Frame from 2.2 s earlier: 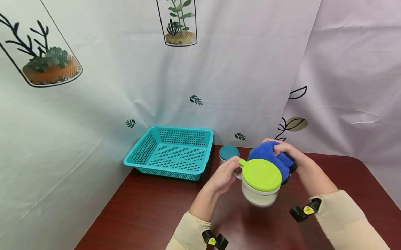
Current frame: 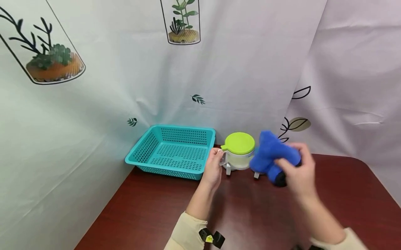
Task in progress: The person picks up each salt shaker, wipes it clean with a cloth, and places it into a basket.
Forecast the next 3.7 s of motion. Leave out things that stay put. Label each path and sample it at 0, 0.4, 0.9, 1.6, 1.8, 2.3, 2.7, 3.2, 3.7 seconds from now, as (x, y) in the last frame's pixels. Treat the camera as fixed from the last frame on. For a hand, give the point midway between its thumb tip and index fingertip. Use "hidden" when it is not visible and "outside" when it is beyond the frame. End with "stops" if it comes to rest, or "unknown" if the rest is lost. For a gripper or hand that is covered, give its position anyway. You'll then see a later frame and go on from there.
salt shaker with green lid: (239, 149) (255, 164) (251, 162) (250, 162) (256, 168) (248, 168) (257, 169) (251, 173) hidden
blue cloth: (273, 157) (257, 142) (270, 151) (267, 152) (264, 148) (260, 154) (270, 151) (262, 157) hidden
left hand: (221, 153) (233, 158) (234, 159) (232, 159) (236, 161) (232, 160) (237, 162) (235, 161) unknown
right hand: (275, 153) (265, 147) (279, 158) (277, 159) (273, 154) (273, 165) (280, 157) (273, 171) unknown

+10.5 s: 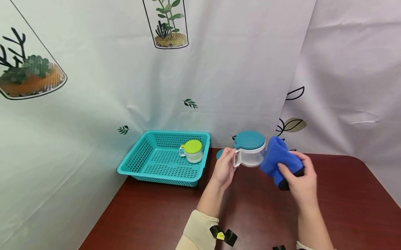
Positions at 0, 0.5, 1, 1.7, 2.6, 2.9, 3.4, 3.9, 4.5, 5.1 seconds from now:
blue cloth: (279, 161) (264, 160) (269, 166) (270, 172) (254, 171) (257, 168) (261, 167) (262, 167) (263, 166) (260, 168)
right hand: (286, 160) (255, 168) (269, 166) (272, 167) (256, 167) (256, 164) (261, 165) (263, 164) (262, 164) (259, 165)

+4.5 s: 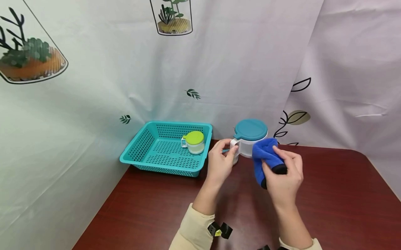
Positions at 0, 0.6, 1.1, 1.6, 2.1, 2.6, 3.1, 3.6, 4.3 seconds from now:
blue cloth: (266, 158) (263, 160) (269, 158) (266, 159) (259, 162) (257, 164) (258, 165) (268, 160) (271, 165)
left hand: (236, 145) (235, 146) (234, 147) (234, 146) (236, 147) (237, 148) (239, 148) (229, 146) (228, 148)
right hand: (265, 156) (262, 157) (269, 156) (267, 156) (260, 159) (259, 161) (257, 162) (271, 157) (275, 159)

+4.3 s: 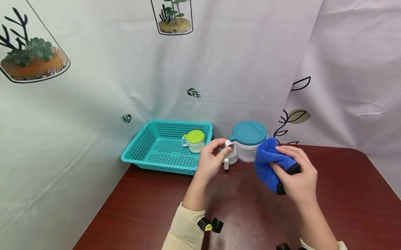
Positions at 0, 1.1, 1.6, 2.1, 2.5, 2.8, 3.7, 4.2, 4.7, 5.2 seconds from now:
salt shaker with teal lid: (249, 139) (249, 145) (247, 142) (248, 150) (255, 158) (259, 162) (256, 165) (262, 168) (269, 170) (264, 165)
blue cloth: (271, 162) (276, 167) (271, 164) (283, 159) (290, 159) (289, 150) (291, 155) (289, 153) (277, 144) (283, 146)
left hand: (228, 146) (226, 149) (227, 150) (224, 152) (227, 158) (230, 161) (229, 161) (234, 163) (239, 164) (236, 162)
right hand: (275, 157) (279, 162) (276, 159) (286, 151) (291, 150) (283, 142) (281, 137) (281, 140) (273, 136) (274, 135)

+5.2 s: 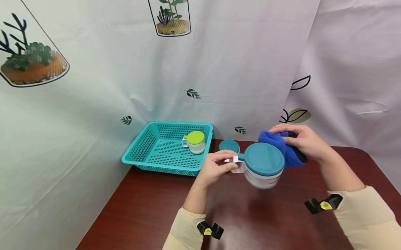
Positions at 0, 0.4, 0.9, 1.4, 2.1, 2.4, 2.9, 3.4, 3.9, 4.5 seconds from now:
salt shaker with teal lid: (263, 165) (270, 172) (272, 173) (268, 170) (262, 168) (271, 172) (265, 170) (267, 172) (271, 171) (252, 159)
blue cloth: (283, 146) (258, 143) (258, 143) (271, 141) (273, 141) (256, 142) (275, 143) (259, 142) (256, 143) (282, 147)
left hand: (236, 162) (241, 167) (241, 168) (238, 165) (234, 164) (240, 166) (235, 165) (237, 166) (240, 165) (225, 157)
right hand: (273, 135) (259, 137) (261, 139) (268, 137) (268, 136) (260, 139) (270, 137) (262, 140) (260, 141) (279, 135)

